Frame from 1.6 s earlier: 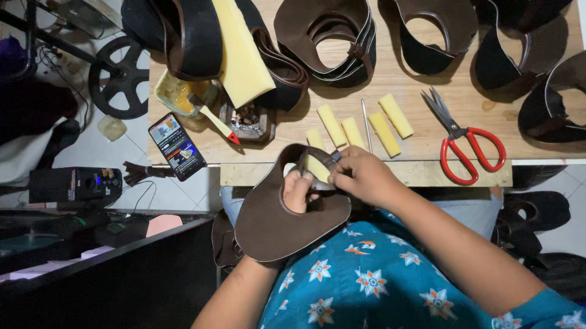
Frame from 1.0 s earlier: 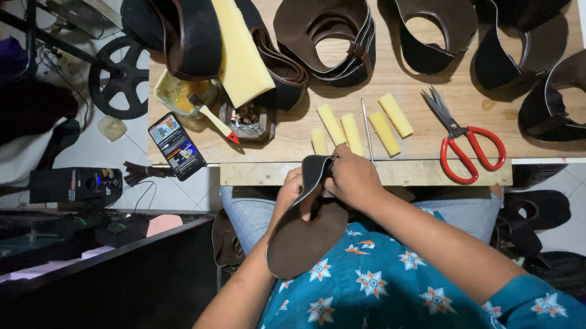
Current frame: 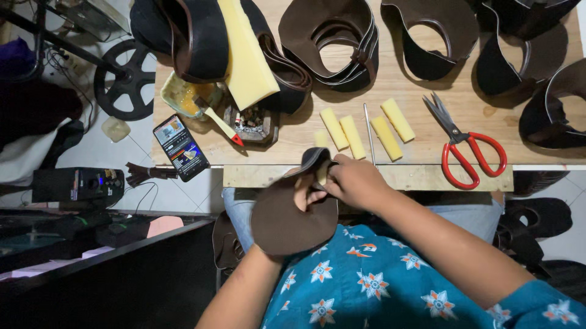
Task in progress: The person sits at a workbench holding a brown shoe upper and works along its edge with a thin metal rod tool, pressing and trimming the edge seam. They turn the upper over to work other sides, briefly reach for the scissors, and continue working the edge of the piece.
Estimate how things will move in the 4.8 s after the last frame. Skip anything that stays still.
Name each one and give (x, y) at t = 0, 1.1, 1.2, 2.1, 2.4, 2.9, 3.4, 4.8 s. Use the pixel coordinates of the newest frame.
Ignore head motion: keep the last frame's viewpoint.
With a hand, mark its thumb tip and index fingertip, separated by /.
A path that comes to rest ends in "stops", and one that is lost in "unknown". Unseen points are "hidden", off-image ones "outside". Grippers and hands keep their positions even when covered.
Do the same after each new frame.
brown shoe upper: (295, 208) (312, 204) (324, 195) (311, 182) (299, 168) (299, 170) (290, 172) (307, 224)
left hand: (325, 201)/(321, 182) (307, 167)/(307, 157) (316, 172)/(319, 162) (331, 186)/(335, 180) (334, 190)/(340, 181) (332, 188)/(340, 180) (335, 193)/(340, 188) (337, 209)/(325, 172)
right hand: (327, 186)/(336, 182) (327, 162)/(325, 152) (328, 166)/(322, 151) (341, 182)/(346, 175) (336, 186)/(338, 176) (337, 182)/(353, 180) (341, 183)/(346, 163) (335, 188)/(341, 182)

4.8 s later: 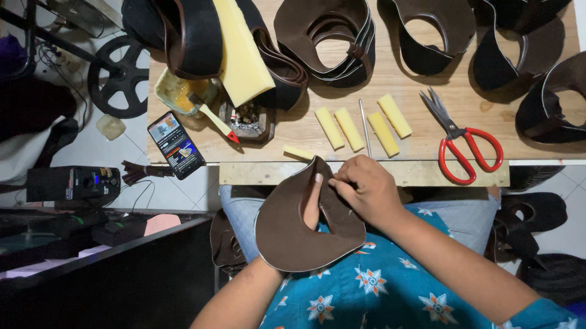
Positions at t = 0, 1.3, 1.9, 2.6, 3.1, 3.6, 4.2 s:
brown shoe upper: (304, 221) (303, 203) (328, 227) (337, 230) (338, 233) (336, 228) (312, 239)
left hand: (334, 206)/(322, 169) (338, 196)/(344, 183) (317, 178)/(309, 174) (318, 184)/(303, 173) (313, 177)/(306, 174) (320, 183)/(319, 168) (320, 181)/(323, 173)
right hand: (332, 184)/(338, 178) (343, 171)/(345, 155) (339, 176)/(351, 177) (331, 194)/(342, 184) (326, 191)/(338, 176) (335, 186)/(343, 178) (332, 187)/(335, 184)

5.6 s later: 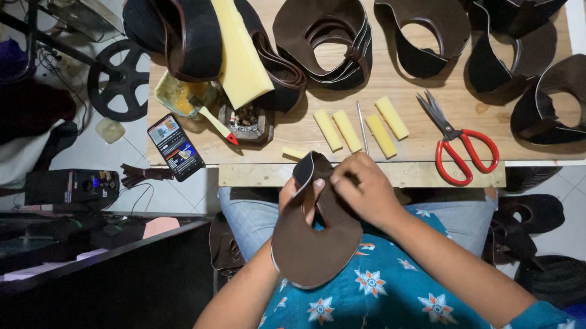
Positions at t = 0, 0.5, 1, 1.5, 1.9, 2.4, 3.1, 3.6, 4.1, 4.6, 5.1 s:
brown shoe upper: (317, 227) (326, 238) (309, 210) (319, 232) (303, 232) (328, 239) (331, 226) (327, 234) (333, 222) (330, 216) (338, 230)
thin metal rod: (363, 129) (363, 129) (363, 129) (363, 129) (363, 129) (363, 129) (363, 129) (363, 129) (363, 129) (350, 162) (348, 176)
left hand: (322, 182)/(324, 177) (325, 189)/(321, 180) (328, 187)/(334, 180) (328, 183)/(335, 178) (321, 182)/(327, 174) (322, 189)/(319, 175) (314, 180)/(309, 168) (325, 184)/(319, 173) (320, 180)/(309, 171) (318, 181)/(310, 181) (329, 183)/(320, 171)
right hand: (336, 180)/(339, 175) (338, 179)/(349, 178) (342, 176)/(348, 161) (334, 189)/(341, 162) (350, 171)/(352, 156) (334, 187)/(342, 170) (353, 173)/(356, 171) (334, 194)/(345, 187) (362, 169)/(363, 167) (371, 185)/(370, 172) (344, 199)/(353, 181)

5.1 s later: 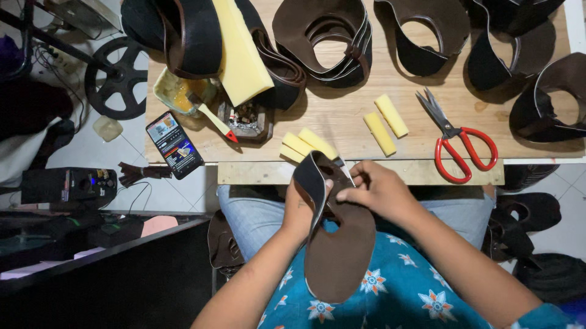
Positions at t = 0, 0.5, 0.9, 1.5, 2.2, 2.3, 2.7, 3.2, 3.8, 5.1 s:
brown shoe upper: (337, 228) (311, 210) (334, 216) (342, 223) (339, 210) (341, 209) (320, 217) (340, 232) (344, 229) (332, 224)
thin metal rod: (348, 174) (344, 135) (359, 126) stops
left hand: (328, 181)/(319, 169) (321, 176)/(319, 161) (329, 182)/(320, 160) (338, 184)/(322, 156) (330, 180)/(315, 156) (331, 178)/(317, 156) (322, 170)/(315, 160) (344, 183)/(334, 167) (341, 192)/(334, 171) (334, 188)/(326, 174)
right hand: (344, 197)/(352, 180) (374, 153)/(376, 156) (339, 191)/(347, 178) (349, 178)/(353, 166) (376, 194)/(378, 170) (377, 194)/(378, 181) (393, 190)/(401, 190) (350, 192)/(360, 187) (351, 198)/(355, 192) (366, 191)/(358, 189)

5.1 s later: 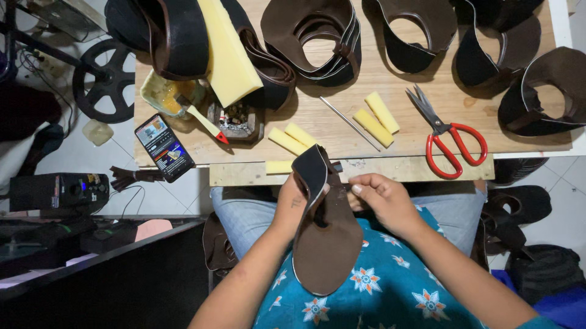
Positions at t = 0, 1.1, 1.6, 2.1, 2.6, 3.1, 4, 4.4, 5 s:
brown shoe upper: (326, 223) (331, 217) (337, 224) (323, 213) (295, 191) (300, 198) (298, 211) (291, 203) (293, 204)
thin metal rod: (350, 123) (350, 123) (350, 123) (350, 123) (350, 123) (350, 123) (343, 117) (338, 119) (335, 125)
left hand: (327, 187)/(319, 173) (326, 182)/(329, 182) (329, 181)/(321, 188) (319, 177)/(310, 178) (334, 178)/(333, 174) (332, 178)/(334, 183) (333, 188)/(332, 189) (319, 182)/(317, 184) (323, 182)/(320, 186)
right hand: (359, 189)/(352, 187) (341, 195)/(339, 187) (338, 188)/(343, 181) (348, 183)/(353, 177) (348, 193)/(339, 179) (340, 192)/(343, 170) (344, 137)/(342, 126) (344, 121)/(346, 116) (341, 132)/(344, 129)

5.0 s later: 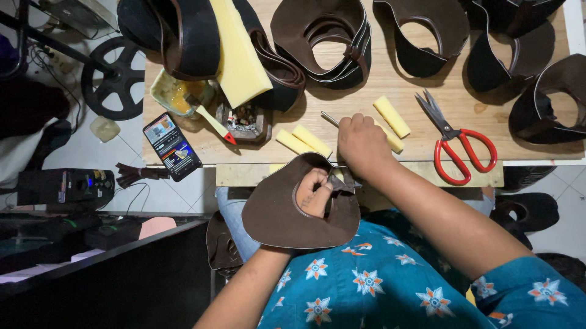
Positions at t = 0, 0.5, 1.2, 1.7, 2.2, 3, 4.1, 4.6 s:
brown shoe upper: (299, 207) (298, 204) (295, 200) (296, 200) (296, 201) (297, 199) (310, 199) (299, 179)
thin metal rod: (342, 128) (383, 137) (373, 179) (370, 191) (368, 184) (362, 184) (390, 164) (405, 153)
left hand: (330, 185)/(327, 189) (326, 183)/(325, 184) (326, 181)/(324, 183) (326, 179)/(325, 179) (323, 180)/(324, 184) (330, 177)/(326, 180) (332, 174)/(332, 165) (329, 181)/(330, 161)
right hand: (349, 135)/(352, 132) (378, 146)/(386, 135) (365, 185)/(362, 176) (364, 198)/(363, 187) (361, 188)/(362, 179) (357, 188)/(355, 178) (388, 164)/(387, 160) (409, 152)/(408, 148)

